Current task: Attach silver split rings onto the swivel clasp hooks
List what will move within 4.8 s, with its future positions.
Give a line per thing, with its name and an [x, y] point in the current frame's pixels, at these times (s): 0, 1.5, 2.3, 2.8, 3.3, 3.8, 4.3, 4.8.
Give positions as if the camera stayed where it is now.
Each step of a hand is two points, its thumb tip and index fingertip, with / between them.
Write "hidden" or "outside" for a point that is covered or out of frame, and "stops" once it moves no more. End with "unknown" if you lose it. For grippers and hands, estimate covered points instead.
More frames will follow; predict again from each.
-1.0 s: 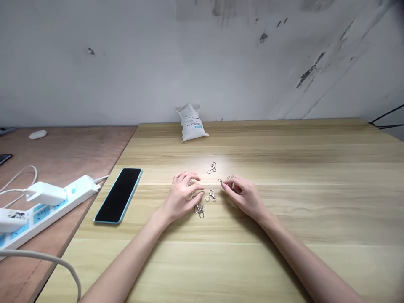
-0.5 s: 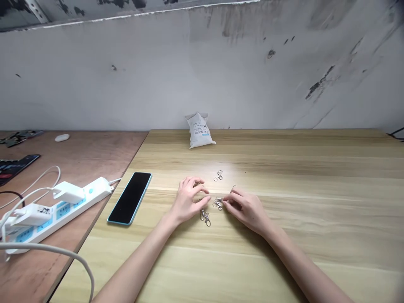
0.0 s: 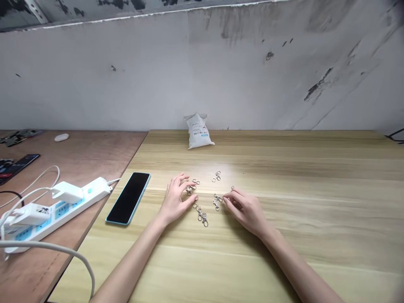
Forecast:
silver swivel clasp: [200, 214] hidden [214, 204] [215, 201] [215, 204] stops
left hand: [194, 195]/[196, 188] [208, 206]/[212, 209] [210, 204]/[211, 208] [211, 203]/[213, 204] [209, 205]/[214, 204] [209, 205]/[213, 205] [209, 203]/[212, 206] [208, 206]/[208, 210]
right hand: [227, 200]/[224, 202] [220, 202]/[213, 198] [217, 207]/[215, 212] [218, 204]/[217, 209] [217, 203]/[215, 210] [217, 205]/[215, 209] [218, 208]/[216, 211] [222, 214]/[217, 216]

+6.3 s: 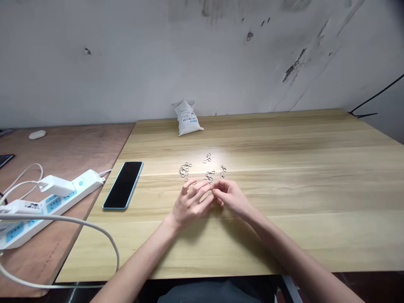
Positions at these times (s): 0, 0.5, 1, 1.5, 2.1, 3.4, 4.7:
silver swivel clasp: [211, 192] [209, 192] [208, 198] stops
left hand: [210, 198]/[213, 197] [206, 192]/[208, 193] [203, 196]/[207, 195] [202, 196]/[206, 196] [202, 200]/[206, 200] stops
right hand: [212, 190]/[209, 193] [208, 191]/[203, 190] [208, 196]/[206, 201] [208, 198]/[208, 206] [210, 199]/[209, 202] stops

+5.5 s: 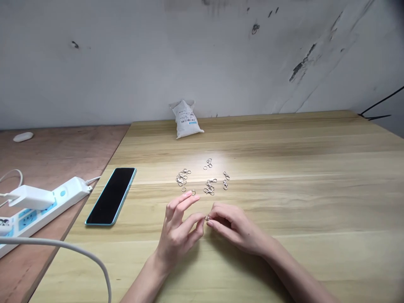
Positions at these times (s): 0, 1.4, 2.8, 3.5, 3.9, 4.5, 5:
silver swivel clasp: [209, 163] [209, 163] [207, 176] [206, 181] [206, 184] stops
left hand: [199, 215]/[205, 217] [193, 211]/[202, 201] [200, 182]/[202, 176] [203, 187]/[205, 187] [202, 188]/[205, 189] [198, 182]/[201, 189] [200, 184]/[202, 187]
right hand: [210, 221]/[214, 227] [208, 202]/[204, 178] [209, 174]/[207, 178] [208, 182]/[208, 186] [207, 185]/[208, 190] [204, 186]/[201, 188] [204, 185]/[202, 190]

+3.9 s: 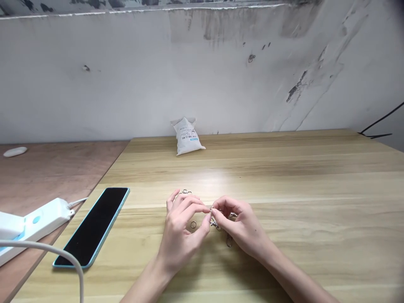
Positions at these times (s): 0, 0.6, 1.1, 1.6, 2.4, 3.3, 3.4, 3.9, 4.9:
silver swivel clasp: [211, 210] [206, 207] [208, 210] [207, 210] [209, 215] [208, 218] [207, 216] [210, 214] [207, 217]
left hand: [206, 215]/[210, 216] [202, 207]/[204, 217] [203, 210]/[206, 214] [201, 213]/[206, 213] [203, 215]/[205, 217] [204, 215]/[204, 216] [204, 214]/[204, 215] [208, 216]/[208, 219] [201, 217]/[202, 221]
right hand: [212, 211]/[213, 218] [210, 212]/[205, 215] [209, 212]/[206, 217] [209, 212]/[207, 216] [216, 219]/[205, 215] [212, 221]/[211, 225] [214, 219]/[212, 223] [214, 217]/[216, 224] [212, 222]/[213, 230]

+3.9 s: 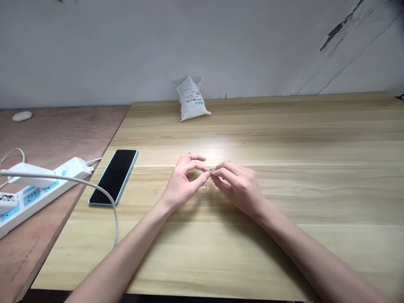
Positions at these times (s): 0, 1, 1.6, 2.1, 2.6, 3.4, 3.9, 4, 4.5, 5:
left hand: [209, 173]/[209, 176] [203, 174]/[203, 177] [201, 174]/[203, 176] [203, 175]/[204, 179] [190, 177]/[192, 180] [188, 152]/[189, 157] unknown
right hand: [215, 173]/[215, 179] [212, 177]/[213, 184] [220, 160]/[221, 176] [214, 172]/[210, 169] [215, 172]/[213, 175] [216, 169]/[216, 173] [215, 170]/[215, 175] stops

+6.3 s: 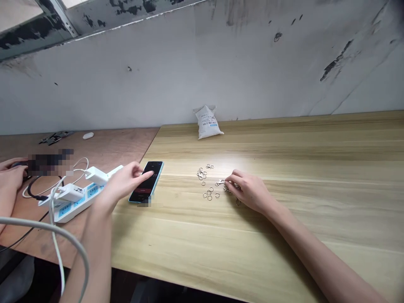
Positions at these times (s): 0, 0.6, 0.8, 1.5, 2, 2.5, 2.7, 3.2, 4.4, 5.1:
silver swivel clasp: [210, 166] [211, 166] [209, 165] [231, 178] [226, 175] [224, 175] [223, 175] [223, 179] [222, 179] [220, 181]
left hand: [161, 170]/[152, 171] [206, 166]/[208, 171] [203, 167]/[207, 171] [229, 179]/[230, 179] [228, 178]/[225, 173] [226, 175]/[223, 180] [225, 174]/[221, 181] [220, 179]/[220, 182] [217, 178]/[220, 180] [201, 170]/[203, 168]

